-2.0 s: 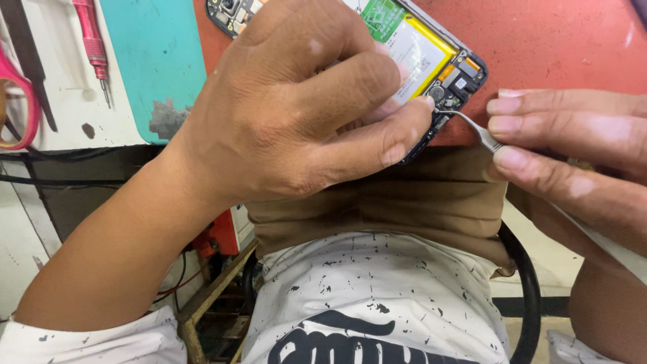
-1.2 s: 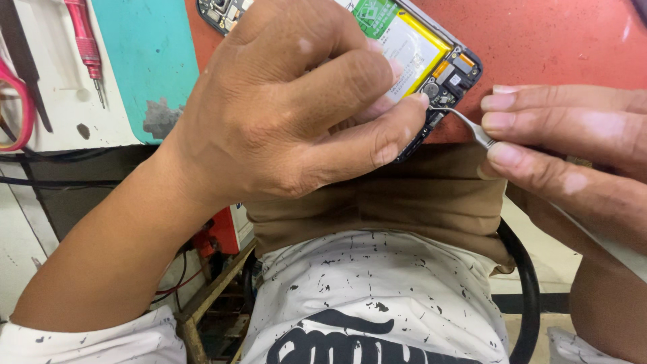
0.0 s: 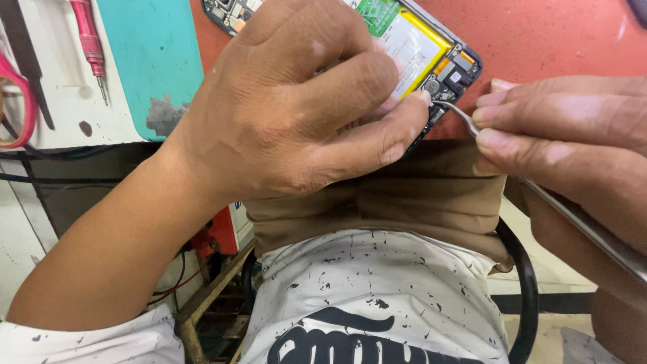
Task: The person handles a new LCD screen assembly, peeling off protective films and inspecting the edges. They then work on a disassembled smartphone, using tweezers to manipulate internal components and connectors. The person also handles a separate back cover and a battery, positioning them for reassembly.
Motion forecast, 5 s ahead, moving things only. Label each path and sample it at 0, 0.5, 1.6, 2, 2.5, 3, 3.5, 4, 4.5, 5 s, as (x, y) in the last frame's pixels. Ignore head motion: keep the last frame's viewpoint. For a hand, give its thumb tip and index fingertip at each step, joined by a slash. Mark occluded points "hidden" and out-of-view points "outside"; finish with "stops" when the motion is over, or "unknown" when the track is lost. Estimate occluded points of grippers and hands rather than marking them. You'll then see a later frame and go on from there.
curved metal tweezers: (558, 202) (599, 151) (546, 124) (560, 124) (510, 225) (460, 191) (460, 198) (438, 200) (450, 196) (482, 221)
left hand: (356, 122)/(394, 109) (347, 119)/(389, 111) (354, 120)/(381, 111) (350, 116)/(382, 103) (341, 71)/(362, 59) (346, 79)/(345, 62) (342, 80)/(351, 60) (342, 74)/(357, 55) (344, 67)/(359, 50) (358, 82)/(369, 54)
right hand: (491, 161)/(492, 135) (612, 169)/(577, 117) (491, 115)/(514, 100) (502, 109)/(520, 95) (479, 128)/(484, 83) (460, 115)/(439, 79) (449, 98)/(443, 76) (444, 110)/(427, 94) (486, 111)/(435, 95) (467, 112)/(464, 97)

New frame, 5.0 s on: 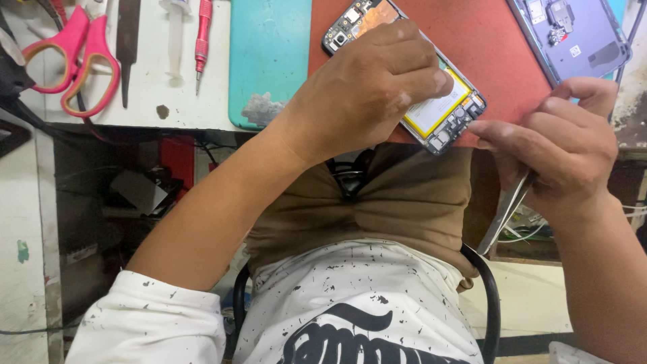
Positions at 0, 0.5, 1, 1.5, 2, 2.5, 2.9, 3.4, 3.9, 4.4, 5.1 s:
curved metal tweezers: (514, 197) (521, 190) (503, 168) hidden hidden hidden (505, 38) (516, 21) stops
opened smartphone with yellow-edged battery: (404, 76) (404, 76) (404, 76) (404, 76) (404, 76) (404, 76) (404, 76) (404, 76) (411, 81) (408, 86) (412, 114)
left hand: (420, 107)/(437, 90) (422, 96)/(444, 78) (428, 108)/(458, 60) (427, 60)/(449, 39) (434, 49)/(433, 33) (446, 48)/(409, 63) (426, 163)/(423, 151) (346, 238)/(339, 224) (339, 221)/(332, 211) stops
right hand: (480, 140)/(483, 128) (477, 125)/(480, 117) (485, 107)/(484, 108) (508, 98)/(501, 108) (557, 88)/(535, 114) (620, 116)/(640, 92) (512, 63)/(539, 46) (555, 118)/outside (391, 142)/(473, 26) (402, 136)/(467, 26) (425, 165)/(449, 65)

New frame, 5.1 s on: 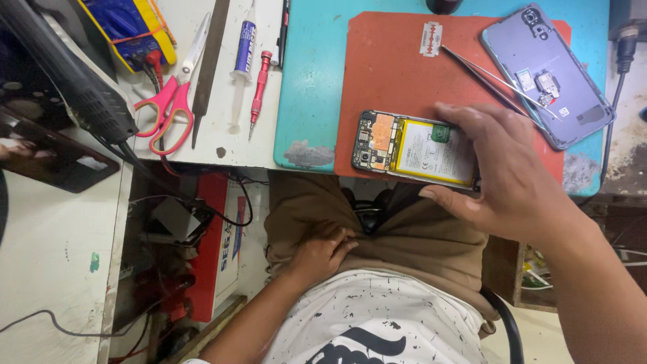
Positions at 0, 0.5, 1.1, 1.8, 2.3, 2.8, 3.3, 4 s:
opened smartphone with yellow-edged battery: (423, 149) (437, 148) stops
small silver and black speaker module: (547, 83) (547, 83) (547, 83) (547, 83) (547, 83) (547, 83) (547, 83) (580, 82)
left hand: (354, 245)/(351, 236) (373, 230)/(385, 221) (394, 124)/(405, 117) (393, 121)/(403, 117) (402, 115)/(403, 103) (409, 115)/(404, 110) (367, 235)/(351, 223) (354, 288)/(349, 274)
right hand: (434, 191)/(451, 114) (462, 277)/(462, 265) (435, 281)/(438, 256) (433, 281)/(435, 253) (433, 278)/(435, 249) (431, 272)/(436, 246) (523, 240)/(525, 230) (571, 95)/(584, 67)

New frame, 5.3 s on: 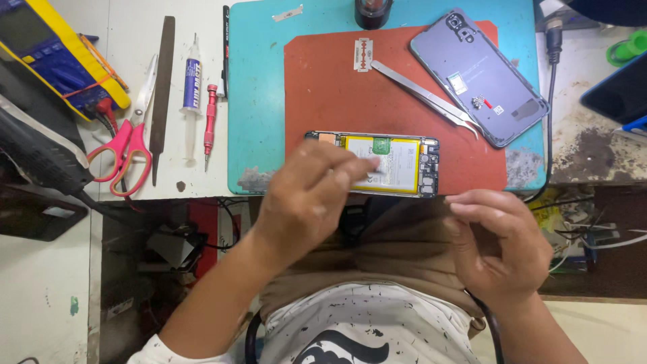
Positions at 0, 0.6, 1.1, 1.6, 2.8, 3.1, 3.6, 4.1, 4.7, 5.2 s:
small silver and black speaker module: (374, 164) (322, 100) (316, 98) (333, 98) stops
black smartphone showing video call: (28, 210) (28, 210) (28, 210) (28, 210) outside outside outside outside outside outside
left hand: (353, 174)/(371, 161) (320, 99)/(323, 87) (312, 87)/(308, 73) (208, 124)/(176, 106) outside (40, 155)/outside outside outside outside (280, 94)/(300, 114)
right hand: (448, 211)/(465, 205) (464, 208)/(478, 199) (392, 208)/(398, 189) (395, 212)/(396, 187) (395, 216)/(394, 192) (394, 213)/(395, 190) (393, 219)/(391, 194) (392, 220)/(391, 194) (396, 219)/(393, 195) (422, 237)/(416, 215)

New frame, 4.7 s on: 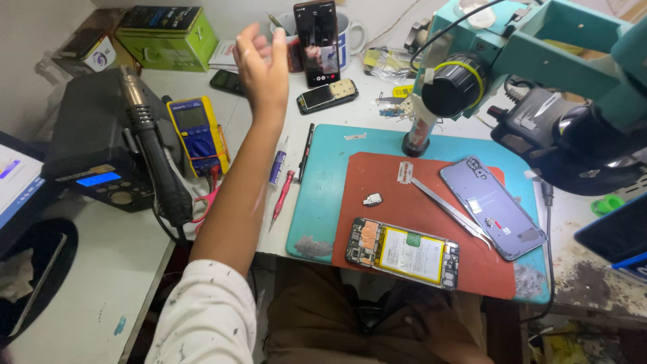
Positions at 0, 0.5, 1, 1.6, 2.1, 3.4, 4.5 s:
tiny red plastic piece: (497, 223) (497, 223) (497, 223) (499, 236) (503, 273) (486, 272) (485, 269)
left hand: (280, 33)/(256, 27) (340, 196)/(349, 210) (337, 200)/(341, 210) (328, 207)/(332, 216) (361, 228)/(354, 216) (440, 255)/(447, 246) (433, 249)/(447, 233)
right hand: (410, 320)/(408, 296) (434, 335)/(430, 313) (560, 275)/(561, 259) (504, 237)/(509, 235) (508, 284)/(518, 281) (495, 275)/(497, 268) (490, 277)/(497, 277)

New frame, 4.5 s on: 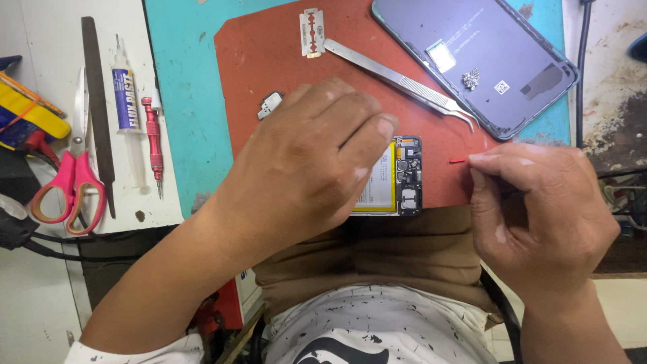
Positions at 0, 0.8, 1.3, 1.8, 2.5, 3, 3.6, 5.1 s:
curved metal tweezers: (401, 82) (430, 103) (114, 78) (135, 145) stops
small silver and black speaker module: (270, 104) (270, 104) (270, 104) (262, 101) (410, 200) (425, 193) (422, 207) (415, 203)
left hand: (365, 155)/(384, 120) (411, 78)/(424, 73) (114, 113)/(91, 116) (269, 98)/(253, 79) (412, 179)/(405, 167) (429, 183)/(424, 169) (415, 212)/(426, 180) (370, 206)/(410, 188)
right hand: (475, 163)/(485, 167) (485, 161)/(490, 171) (490, 156)/(493, 167) (488, 158)/(493, 168) (451, 194)/(482, 183) (441, 204)/(468, 191) (436, 207)/(463, 194) (435, 196)/(440, 201)

